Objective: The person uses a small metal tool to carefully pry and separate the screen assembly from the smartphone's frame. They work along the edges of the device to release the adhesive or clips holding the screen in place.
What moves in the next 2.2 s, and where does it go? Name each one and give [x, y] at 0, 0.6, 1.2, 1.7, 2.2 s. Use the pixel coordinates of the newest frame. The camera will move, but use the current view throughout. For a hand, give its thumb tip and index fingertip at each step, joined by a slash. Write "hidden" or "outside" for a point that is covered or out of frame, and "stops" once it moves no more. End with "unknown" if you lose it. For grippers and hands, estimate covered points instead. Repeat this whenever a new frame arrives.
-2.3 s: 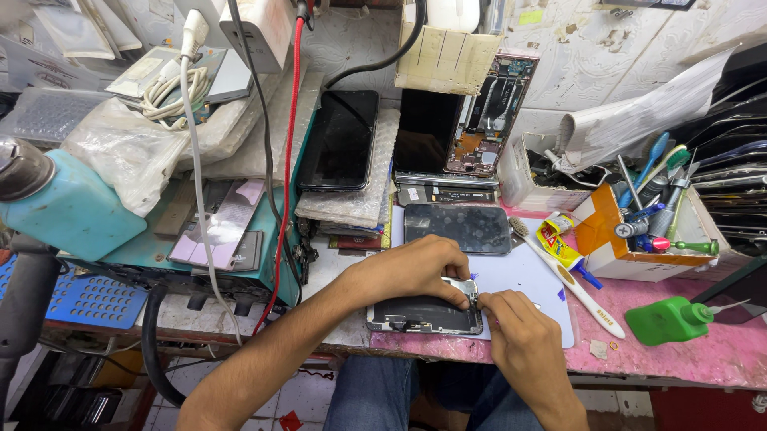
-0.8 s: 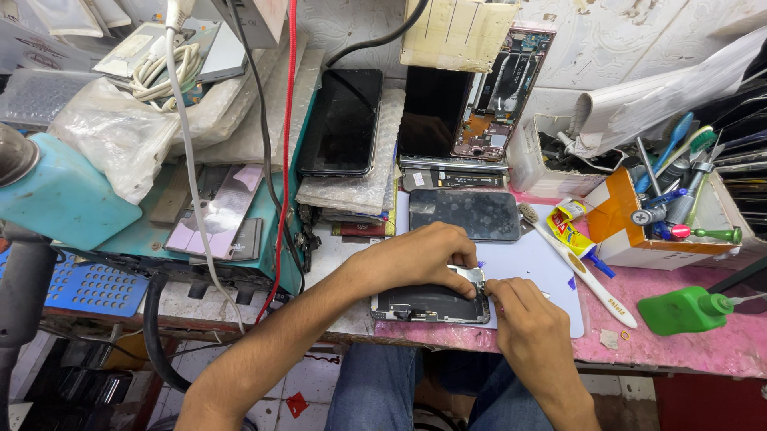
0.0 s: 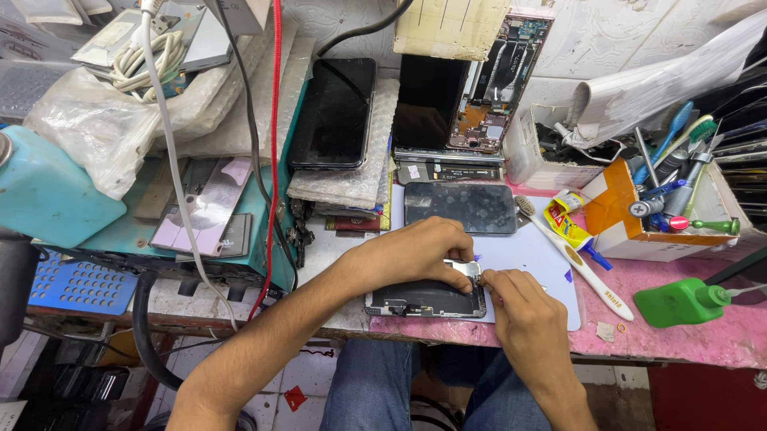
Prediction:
small metal pry tool with pink handle: [495, 297] [495, 298] [499, 301] [488, 304] [433, 300]
smartphone screen assembly with silver plate: [427, 292] [426, 292] [427, 292] [415, 298] [330, 311]
left hand: [468, 293]/[465, 262] [468, 293]/[465, 262] [467, 293]/[464, 262] [459, 298]/[456, 266] [352, 317]/[353, 287]
right hand: [497, 293]/[488, 274] [496, 293]/[488, 278] [494, 295]/[487, 282] [480, 300]/[474, 289] [403, 325]/[405, 319]

